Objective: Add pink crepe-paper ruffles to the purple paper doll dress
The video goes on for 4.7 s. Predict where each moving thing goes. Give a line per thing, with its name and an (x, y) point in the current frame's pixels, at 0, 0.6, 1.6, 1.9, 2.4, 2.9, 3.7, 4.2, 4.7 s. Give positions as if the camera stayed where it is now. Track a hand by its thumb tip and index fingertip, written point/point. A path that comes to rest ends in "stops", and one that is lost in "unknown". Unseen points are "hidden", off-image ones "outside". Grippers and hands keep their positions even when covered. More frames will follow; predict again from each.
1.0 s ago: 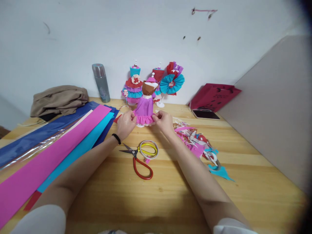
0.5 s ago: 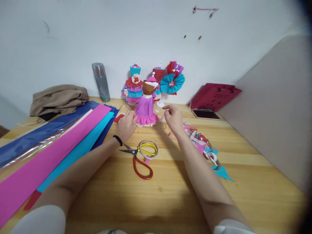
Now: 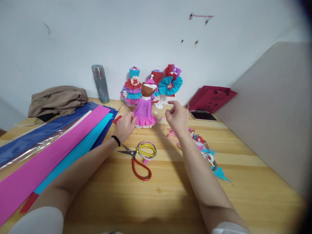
left hand: (133, 117)/(133, 121) (134, 117)/(133, 121) (126, 121)/(129, 123) (128, 121)/(133, 123) (129, 121)/(132, 121) (130, 121)/(135, 120) (129, 117)/(135, 112) stops
right hand: (169, 111)/(167, 103) (142, 126)/(139, 125) (145, 124)/(140, 120) (146, 124)/(141, 119) (147, 121)/(143, 116) (151, 119)/(147, 118) (144, 122)/(140, 121) (150, 118)/(142, 116) (149, 121)/(141, 119)

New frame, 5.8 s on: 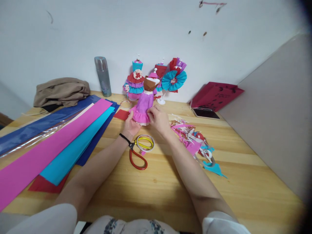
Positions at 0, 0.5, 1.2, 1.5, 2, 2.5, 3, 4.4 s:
left hand: (134, 110)/(139, 105) (131, 110)/(137, 106) (129, 110)/(140, 106) (137, 116)/(140, 107) (140, 118)/(140, 109) stops
right hand: (150, 113)/(146, 114) (155, 114)/(155, 115) (153, 115)/(150, 115) (154, 114)/(150, 113) (143, 119)/(141, 116) (146, 113)/(144, 114) (147, 118)/(142, 115) (145, 120)/(142, 117)

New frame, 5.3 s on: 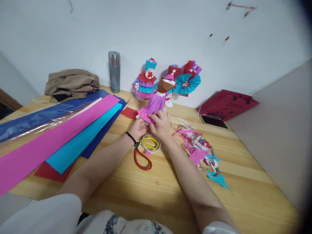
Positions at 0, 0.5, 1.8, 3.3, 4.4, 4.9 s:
left hand: (148, 118)/(149, 109) (148, 118)/(146, 114) (141, 109)/(149, 109) (146, 112)/(149, 107) stops
right hand: (151, 122)/(147, 116) (151, 122)/(146, 115) (149, 119)/(148, 114) (161, 112)/(161, 113) (160, 115)/(156, 115) (162, 114)/(162, 113)

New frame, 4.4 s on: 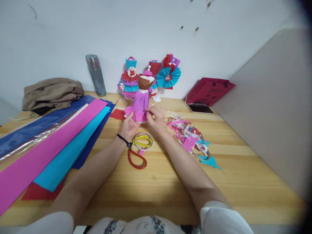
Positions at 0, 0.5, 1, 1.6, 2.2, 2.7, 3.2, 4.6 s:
left hand: (134, 112)/(136, 106) (132, 111)/(135, 106) (131, 110)/(137, 105) (131, 111)/(135, 107) (126, 109)/(133, 105) (136, 113)/(136, 108) (137, 112)/(136, 108) (140, 112)/(137, 108)
right hand: (147, 112)/(144, 113) (149, 111)/(150, 111) (154, 106)/(152, 106) (150, 62)/(149, 57) (144, 64)/(144, 68) (147, 61)/(147, 64) (142, 122)/(142, 115) (146, 113)/(147, 116)

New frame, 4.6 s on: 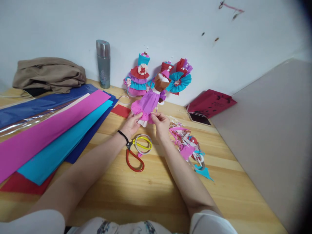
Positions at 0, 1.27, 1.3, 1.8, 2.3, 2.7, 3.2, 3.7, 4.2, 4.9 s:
left hand: (145, 112)/(143, 107) (144, 113)/(141, 113) (144, 113)/(140, 113) (140, 109)/(140, 110) (139, 109)/(141, 108) (139, 109)/(142, 109) (139, 107)/(140, 111) (136, 108)/(141, 106) (133, 105)/(140, 104) (135, 109)/(138, 108)
right hand: (151, 114)/(152, 117) (145, 119)/(144, 115) (144, 119)/(144, 115) (144, 120)/(144, 114) (139, 121)/(142, 112) (138, 122)/(141, 112) (153, 119)/(149, 117) (153, 120)/(151, 122) (152, 121)/(151, 124) (175, 69)/(173, 69)

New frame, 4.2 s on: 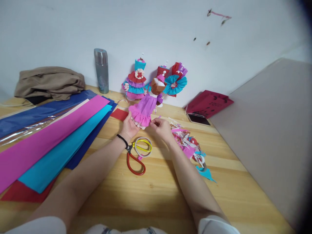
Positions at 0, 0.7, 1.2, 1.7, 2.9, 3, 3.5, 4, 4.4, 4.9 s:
purple paper doll dress on stand: (148, 104) (146, 104) (153, 98) (175, 96) (137, 125) (137, 124) (140, 125) (128, 110) (124, 108) (119, 106)
left hand: (132, 108)/(139, 108) (134, 112)/(137, 112) (132, 111)/(139, 113) (137, 104)/(131, 112) (141, 108)/(132, 106) (143, 106)/(135, 101) (146, 105)/(145, 104) (122, 86)/(120, 88) (117, 86)/(115, 86) (115, 85)/(114, 82)
right hand: (152, 124)/(150, 127) (169, 74)/(168, 73) (169, 66)/(171, 68) (206, 45)/(201, 48) (142, 71)/(142, 75) (142, 73)/(141, 75) (137, 72)/(138, 76) (179, 130)/(168, 132) (133, 162)/(126, 151) (149, 141)/(145, 139)

